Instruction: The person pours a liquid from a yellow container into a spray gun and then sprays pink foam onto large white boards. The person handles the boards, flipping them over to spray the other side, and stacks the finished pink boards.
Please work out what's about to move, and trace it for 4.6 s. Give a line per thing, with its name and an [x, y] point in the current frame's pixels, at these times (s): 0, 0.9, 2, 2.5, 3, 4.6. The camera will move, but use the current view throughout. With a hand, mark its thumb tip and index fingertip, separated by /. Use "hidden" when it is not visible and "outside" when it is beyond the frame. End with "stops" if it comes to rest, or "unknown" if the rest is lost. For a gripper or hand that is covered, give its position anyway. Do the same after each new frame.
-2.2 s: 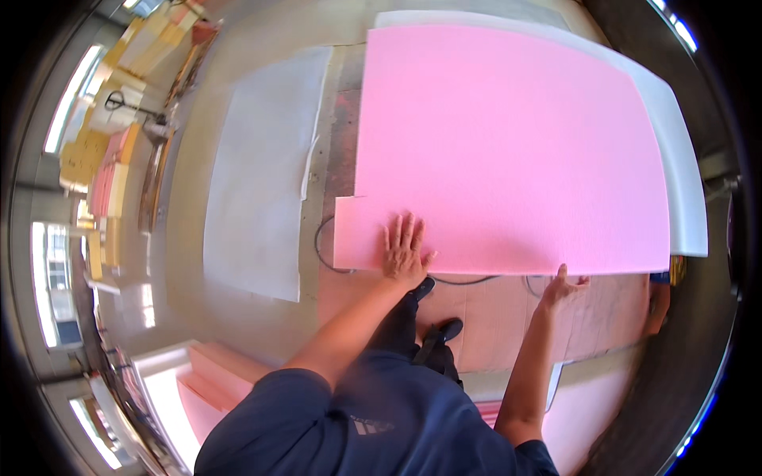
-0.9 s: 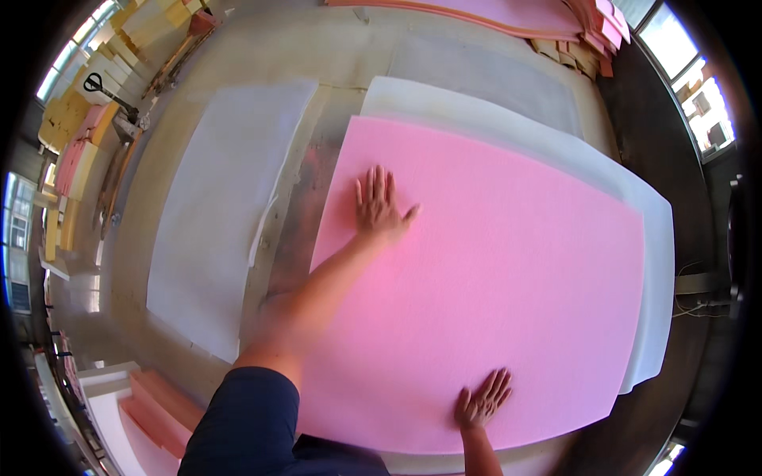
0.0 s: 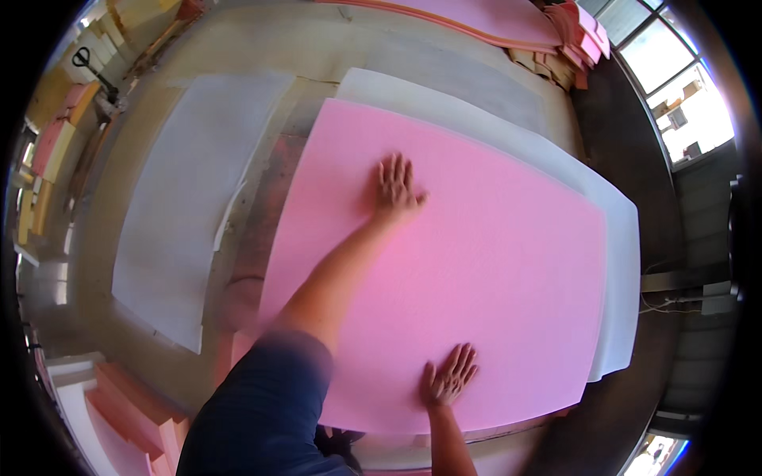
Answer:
pink foam sheet: [443, 268] [443, 268] [443, 268] [443, 268] [445, 260] [251, 258]
left hand: [425, 195]/[407, 161] [243, 361]/[221, 349] [246, 338]/[232, 321] [336, 381]/[325, 351] [358, 396]/[348, 370] [87, 345]/[76, 315]
right hand: [430, 363]/[462, 346] [355, 382]/[377, 358] [340, 390]/[360, 367] [413, 407]/[438, 402] [525, 387]/[517, 385] [206, 437]/[184, 422]

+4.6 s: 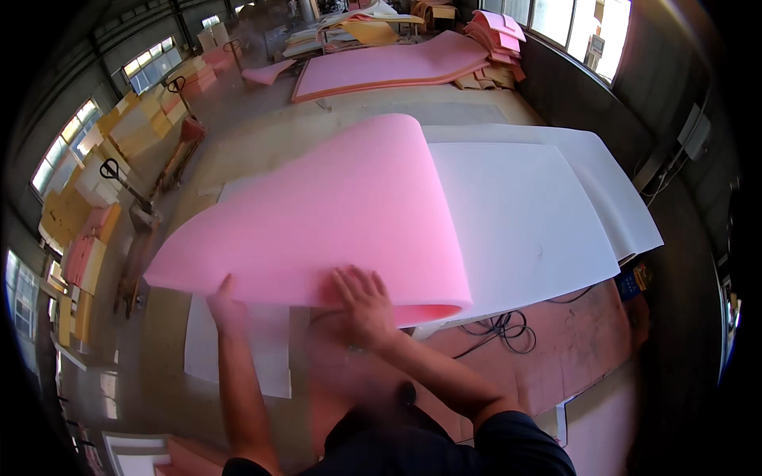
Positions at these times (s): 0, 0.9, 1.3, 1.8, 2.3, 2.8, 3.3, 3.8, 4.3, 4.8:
pink foam sheet: [351, 220] [327, 244] [370, 291] [395, 287] [410, 225] stops
metal spray gun with green handle: hidden [294, 330] [337, 350] [368, 363] [446, 389] [586, 437] [660, 346] [671, 291] [645, 258] [606, 264]
left hand: [231, 277]/[220, 263] [245, 311]/[244, 303] [284, 325]/[286, 319] [310, 331]/[322, 330] [429, 405]/[445, 400] [583, 420]/[593, 417] [640, 323]/[656, 291] [435, 248]/[411, 233] [473, 307]/[452, 300] [497, 378]/[477, 376]
right hand: [346, 313]/[337, 273] [344, 326]/[339, 305] [371, 365]/[379, 362] [371, 354]/[378, 354] [433, 413]/[436, 411] [556, 446]/[580, 429] [654, 380]/[651, 381] [683, 320]/[674, 332] [644, 270]/[641, 273] [605, 266]/[606, 273]

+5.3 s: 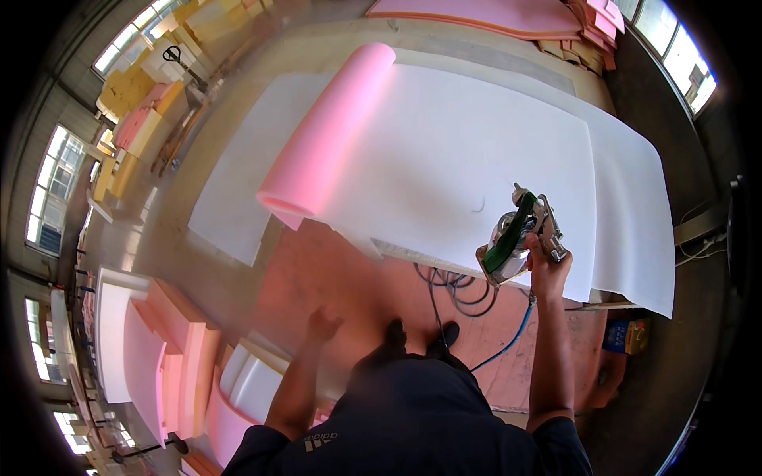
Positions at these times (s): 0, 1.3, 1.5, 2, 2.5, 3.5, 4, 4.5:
metal spray gun with green handle: [520, 236] [508, 266] [506, 269] [519, 253] [522, 243] [525, 248] [528, 249] [530, 255]
left hand: [343, 318]/[332, 306] [379, 323]/[365, 316] [379, 322]/[365, 314] [367, 319]/[355, 312] [339, 330]/[328, 319] [317, 311]/[310, 299] [306, 293]/[300, 280] [299, 276]/[294, 264]
right hand: [532, 236]/[529, 246] [516, 268]/[516, 269] [513, 273]/[514, 272] [527, 257]/[528, 261] [530, 244]/[530, 257] [538, 247]/[534, 261] [542, 250]/[537, 263] [544, 257]/[537, 269]

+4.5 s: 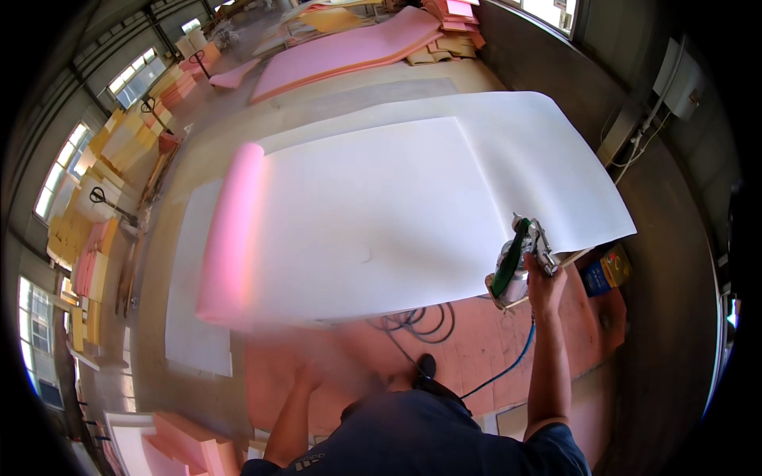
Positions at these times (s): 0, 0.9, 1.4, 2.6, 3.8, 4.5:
metal spray gun with green handle: [520, 259] [528, 284] [541, 317] [537, 335] [534, 330] [544, 338]
left hand: [331, 370]/[318, 361] [326, 355]/[314, 344] [344, 347]/[334, 335] [369, 333]/[357, 319] [338, 378]/[331, 374] [354, 389]/[344, 378]
right hand: [531, 255]/[529, 266] [539, 285]/[537, 296] [546, 325]/[548, 330] [542, 340]/[544, 341] [538, 330]/[540, 335] [549, 337]/[551, 342]

